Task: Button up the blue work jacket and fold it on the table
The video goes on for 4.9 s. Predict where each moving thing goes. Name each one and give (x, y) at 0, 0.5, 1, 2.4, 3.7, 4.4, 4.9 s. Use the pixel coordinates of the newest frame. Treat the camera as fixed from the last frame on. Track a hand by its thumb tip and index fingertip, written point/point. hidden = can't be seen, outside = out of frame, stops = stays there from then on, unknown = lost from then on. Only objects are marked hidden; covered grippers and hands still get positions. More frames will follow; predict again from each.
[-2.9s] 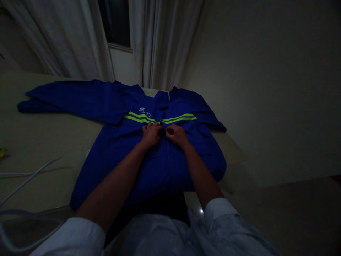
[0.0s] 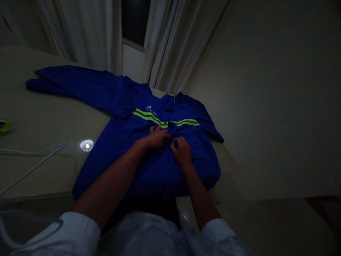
left hand: (163, 140)/(168, 144) (163, 141)/(168, 143) (166, 143)/(169, 142) (169, 155)/(169, 157) (168, 162)/(168, 159) (168, 163)/(166, 162) (166, 164)/(168, 165)
right hand: (173, 143)/(172, 141) (171, 143)/(170, 142) (169, 158)/(170, 153) (175, 167)/(173, 164) (173, 164)/(172, 164) (174, 165)/(173, 166) (174, 171)/(174, 171)

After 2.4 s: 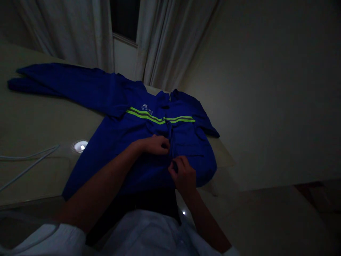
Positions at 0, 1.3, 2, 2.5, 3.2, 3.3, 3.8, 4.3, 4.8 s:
left hand: (166, 152)/(166, 155) (165, 159)/(166, 157) (165, 160)/(164, 160) (164, 162)/(165, 162) (164, 164)/(167, 163) (164, 163)/(167, 163) (164, 163)/(168, 163) (172, 162)/(168, 161) (169, 142)/(168, 137)
right hand: (173, 164)/(171, 161) (170, 161)/(170, 161) (172, 162)/(171, 163) (172, 168)/(172, 168) (173, 169)/(171, 169) (174, 168)/(173, 169) (170, 168)/(172, 169) (173, 165)/(175, 167) (175, 188)/(176, 171)

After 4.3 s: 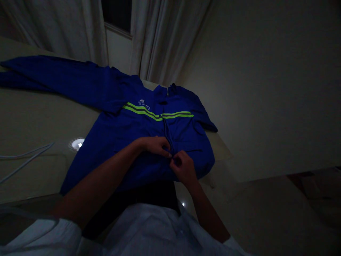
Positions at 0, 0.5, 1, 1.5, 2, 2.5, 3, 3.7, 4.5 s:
blue work jacket: (155, 132) (157, 133) (163, 134) stops
left hand: (170, 157)/(167, 155) (167, 137)/(167, 132) (161, 154)/(163, 151) (156, 176)/(162, 172) (165, 167)/(166, 166) (167, 168)/(167, 167) (165, 167)/(171, 165) (163, 167)/(167, 168) (164, 167)/(167, 167)
right hand: (172, 159)/(173, 162) (174, 182)/(175, 165) (180, 167)/(181, 166) (174, 167)/(174, 167) (173, 167)/(172, 167) (173, 166)/(173, 166) (172, 166)/(171, 167) (171, 168)/(169, 170) (172, 164)/(171, 165)

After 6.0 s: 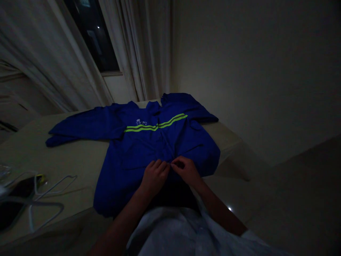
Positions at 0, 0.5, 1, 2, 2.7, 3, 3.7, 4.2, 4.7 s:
left hand: (165, 168)/(168, 169) (167, 169)/(169, 168) (166, 169)/(168, 169) (167, 169)/(168, 170) (168, 172)/(172, 172) (170, 180)/(169, 181) (161, 152)/(163, 152) (163, 152)/(166, 150) (163, 150)/(167, 148)
right hand: (172, 165)/(171, 166) (171, 163)/(171, 165) (169, 165)/(168, 164) (171, 164)/(170, 165) (172, 169)/(170, 167) (167, 161)/(165, 160) (169, 152)/(167, 146) (169, 149)/(168, 144) (169, 148)/(169, 145)

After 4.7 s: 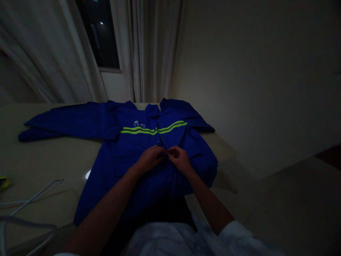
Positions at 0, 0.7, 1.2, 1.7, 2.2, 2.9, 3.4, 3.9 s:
left hand: (161, 157)/(166, 155) (162, 155)/(164, 157) (162, 155)/(163, 155) (161, 156)/(164, 156) (160, 156)/(160, 153) (157, 142)/(156, 143) (156, 141)/(158, 140) (157, 141)/(160, 137)
right hand: (168, 155)/(168, 152) (167, 156)/(166, 151) (168, 155)/(165, 153) (168, 155)/(165, 153) (169, 156)/(167, 154) (162, 143)/(161, 141) (160, 140)/(159, 138) (161, 141)/(159, 139)

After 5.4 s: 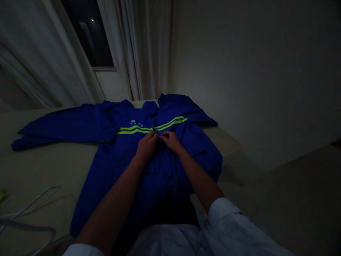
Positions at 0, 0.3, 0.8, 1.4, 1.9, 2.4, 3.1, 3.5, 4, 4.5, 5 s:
left hand: (156, 139)/(157, 140) (155, 139)/(157, 140) (156, 139)/(157, 141) (157, 139)/(156, 141) (155, 139)/(154, 140) (154, 139)/(154, 141) (154, 138)/(154, 139) (155, 136)/(156, 137) (157, 141)/(157, 137) (158, 140)/(158, 139) (159, 136)/(155, 130)
right hand: (160, 137)/(160, 137) (160, 137)/(160, 137) (160, 135)/(159, 136) (159, 134)/(158, 135) (160, 135)/(159, 137) (160, 134)/(160, 136) (162, 138)/(157, 135) (162, 138)/(158, 137) (162, 138)/(159, 140) (164, 137)/(161, 139) (168, 136)/(164, 128)

